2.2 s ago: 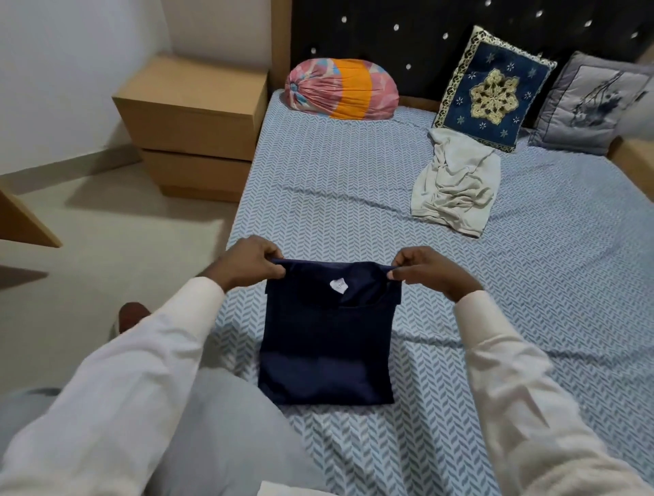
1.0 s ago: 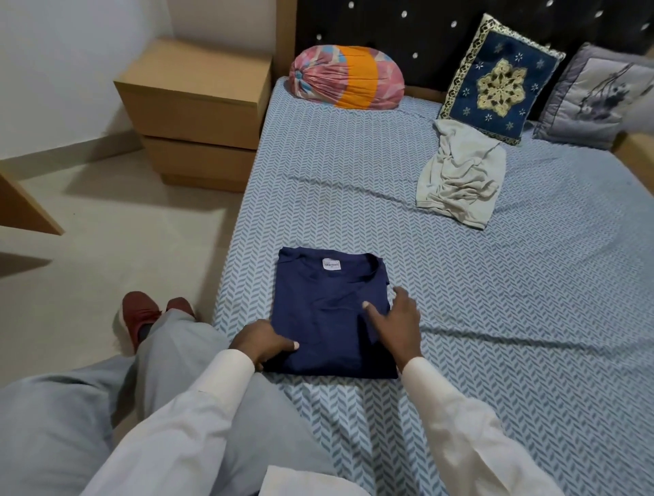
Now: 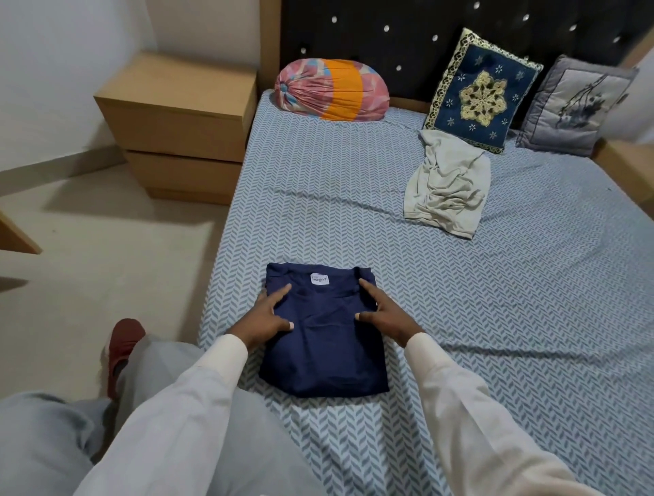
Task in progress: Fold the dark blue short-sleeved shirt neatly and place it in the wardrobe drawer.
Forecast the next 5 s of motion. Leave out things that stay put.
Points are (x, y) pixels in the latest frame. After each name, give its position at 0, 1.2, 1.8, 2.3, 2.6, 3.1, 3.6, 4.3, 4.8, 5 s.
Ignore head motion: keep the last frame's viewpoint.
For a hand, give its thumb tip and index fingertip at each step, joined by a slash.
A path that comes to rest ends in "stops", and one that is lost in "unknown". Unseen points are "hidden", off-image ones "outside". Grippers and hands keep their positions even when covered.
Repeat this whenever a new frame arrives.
dark blue short-sleeved shirt: (323, 329) (86, 222) outside outside outside outside outside outside outside outside
left hand: (292, 326)/(289, 285) outside unknown
right hand: (356, 317)/(359, 282) (77, 136)/(43, 80) outside unknown

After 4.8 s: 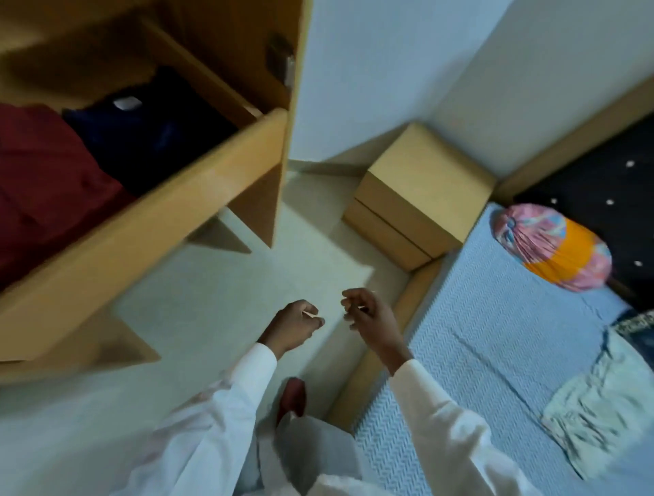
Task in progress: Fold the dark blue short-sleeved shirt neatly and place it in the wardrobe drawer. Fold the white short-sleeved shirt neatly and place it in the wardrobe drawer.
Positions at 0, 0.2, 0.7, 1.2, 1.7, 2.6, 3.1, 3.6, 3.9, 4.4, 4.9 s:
off-white short-sleeved shirt: (601, 407) (601, 407) (601, 407) (601, 407) (601, 415) (500, 430) (496, 413) (517, 413) (544, 431) (570, 405) (461, 409)
left hand: (324, 319)/(319, 315) (354, 360)/(348, 356) (408, 377)/(409, 370) (447, 461)/(465, 426) (448, 458)/(467, 422) (539, 461)/(535, 461) (510, 435)/(495, 428) (470, 455)/(472, 450) (471, 484)/(487, 426) (521, 439)/(520, 434) (414, 416)/(420, 401)
right hand: (352, 309)/(344, 299) (384, 354)/(379, 345) (443, 399)/(456, 386) (526, 442)/(537, 430) (540, 432)/(536, 426) (537, 491)/(557, 473) outside/(578, 484) outside outside outside (481, 468)/(486, 483)

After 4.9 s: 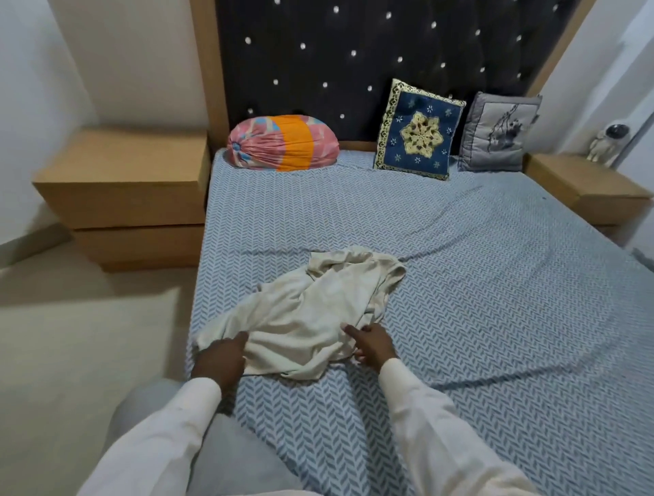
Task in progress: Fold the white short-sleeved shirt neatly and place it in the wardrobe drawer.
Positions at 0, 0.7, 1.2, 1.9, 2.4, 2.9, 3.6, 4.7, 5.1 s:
off-white short-sleeved shirt: (312, 312) (332, 276) (326, 261) (330, 259) (316, 313) (318, 299) (312, 298) (332, 318) (331, 322)
left hand: (242, 355)/(244, 335) (274, 345)/(254, 299) (302, 307)/(303, 306) (302, 256)/(301, 269) (240, 316)/(231, 328) (251, 266)/(255, 271) (277, 265)/(287, 269) (221, 322)/(230, 307) (207, 332)/(211, 320)
right hand: (343, 332)/(359, 342) (414, 233)/(404, 237) (388, 202)/(367, 206) (416, 172)/(407, 179) (349, 312)/(355, 296) (321, 301)/(321, 303) (318, 239)/(310, 253) (441, 334)/(443, 324) (425, 359)/(444, 344)

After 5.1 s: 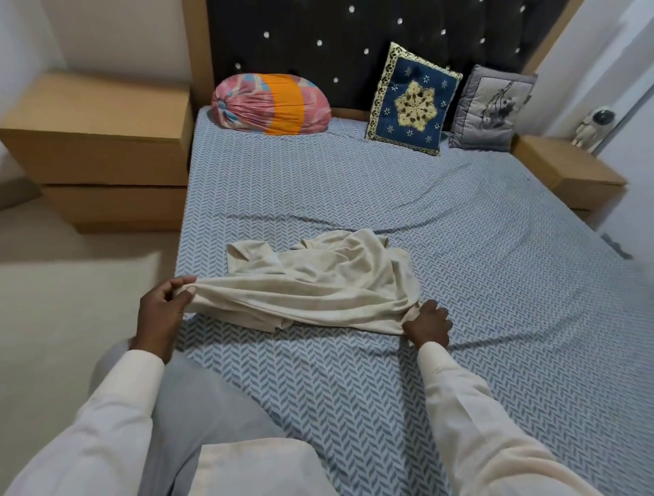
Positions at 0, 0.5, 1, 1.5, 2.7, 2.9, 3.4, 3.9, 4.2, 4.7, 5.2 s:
off-white short-sleeved shirt: (319, 284) (316, 285) (313, 294) (337, 35) (319, 245) (343, 239) (318, 210) (305, 239) (309, 237) (341, 219) (329, 232)
left hand: (193, 291)/(196, 279) (182, 286)/(186, 277) (191, 310)/(185, 316) outside (253, 277)/(263, 274) (262, 208)/(282, 207) (208, 132)/(210, 131) (260, 282)/(236, 281) (227, 264)/(228, 261) (208, 256)/(220, 252) (212, 261)/(222, 254)
right hand: (407, 325)/(425, 312) (358, 330)/(359, 325) (383, 339)/(388, 332) (455, 59)/(463, 22) (386, 268)/(376, 265) (413, 181)/(413, 187) (424, 134)/(421, 136) (352, 293)/(375, 304) (362, 318)/(387, 305) (475, 250)/(482, 248) (377, 300)/(388, 283)

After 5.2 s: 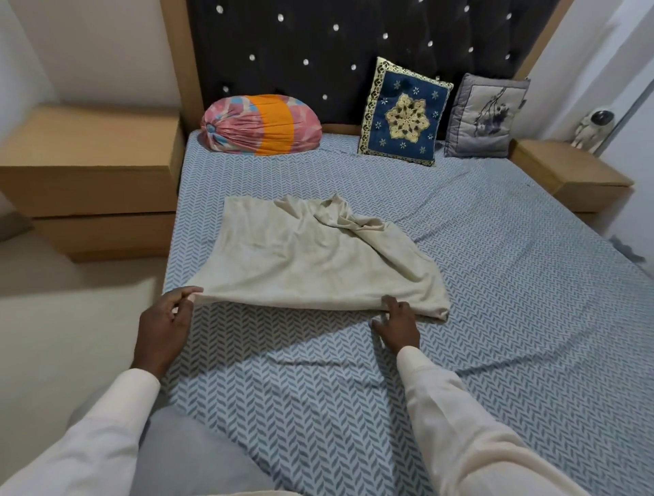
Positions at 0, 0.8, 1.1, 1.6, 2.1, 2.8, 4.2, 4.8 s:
off-white short-sleeved shirt: (317, 258) (308, 258) (313, 268) (310, 276) (306, 268) (301, 130) (314, 317) (320, 309)
left hand: (191, 298)/(202, 290) (181, 304)/(190, 297) (179, 323)/(185, 313) (202, 366)/(199, 369) (213, 275)/(223, 279) (196, 151)/(191, 140) (237, 420)/(215, 390) (326, 377)/(321, 336)
right hand: (372, 325)/(384, 305) (403, 287)/(396, 282) (371, 331)/(376, 324) (379, 334)/(380, 337) (386, 267)/(390, 274) (419, 143)/(412, 133) (454, 373)/(473, 377) (490, 365)/(499, 376)

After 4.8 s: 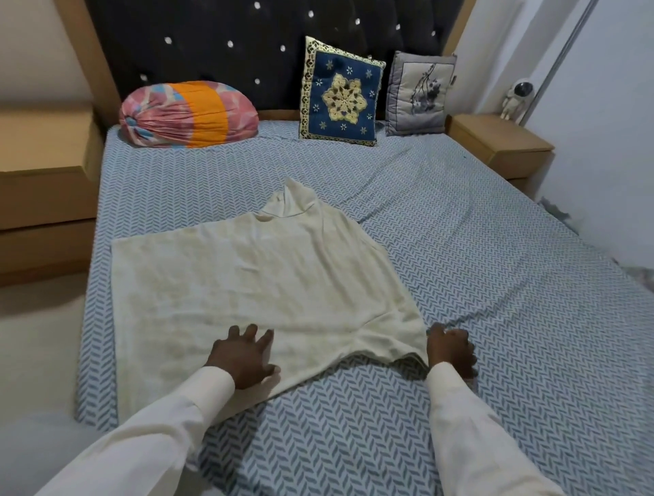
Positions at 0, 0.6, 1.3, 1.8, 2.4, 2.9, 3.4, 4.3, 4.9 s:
off-white short-sleeved shirt: (266, 299) (271, 297) (266, 292) (262, 289) (263, 285) (264, 292) (274, 302) (266, 284) (261, 270)
left hand: (278, 366)/(270, 326) (272, 310)/(260, 275) (268, 293)/(248, 239) (266, 294)/(250, 234) (264, 294)/(243, 238) (269, 330)/(261, 316) (191, 436)/(205, 389) (133, 367)/(128, 374) (139, 332)/(123, 314)
right hand: (436, 328)/(446, 337) (406, 272)/(412, 272) (355, 222)/(361, 222) (342, 199)/(344, 199) (313, 222)/(317, 210) (391, 296)/(409, 299) (349, 368)/(346, 350) (330, 297)/(331, 300) (309, 283)/(316, 270)

